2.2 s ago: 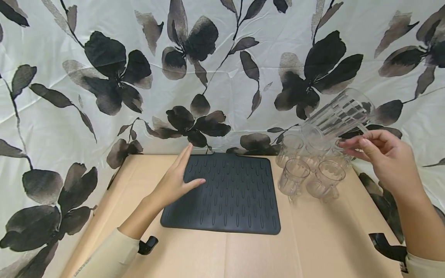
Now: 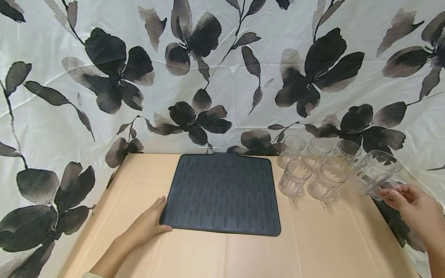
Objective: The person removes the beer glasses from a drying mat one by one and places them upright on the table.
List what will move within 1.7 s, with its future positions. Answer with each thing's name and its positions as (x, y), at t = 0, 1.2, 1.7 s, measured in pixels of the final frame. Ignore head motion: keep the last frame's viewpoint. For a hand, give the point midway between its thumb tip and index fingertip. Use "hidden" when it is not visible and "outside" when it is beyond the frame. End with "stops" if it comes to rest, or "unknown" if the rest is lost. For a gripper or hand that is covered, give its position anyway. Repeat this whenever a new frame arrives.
clear glass beer mug: (374, 173) (359, 186) (359, 186)
right hand: (392, 191) (372, 205) (368, 206)

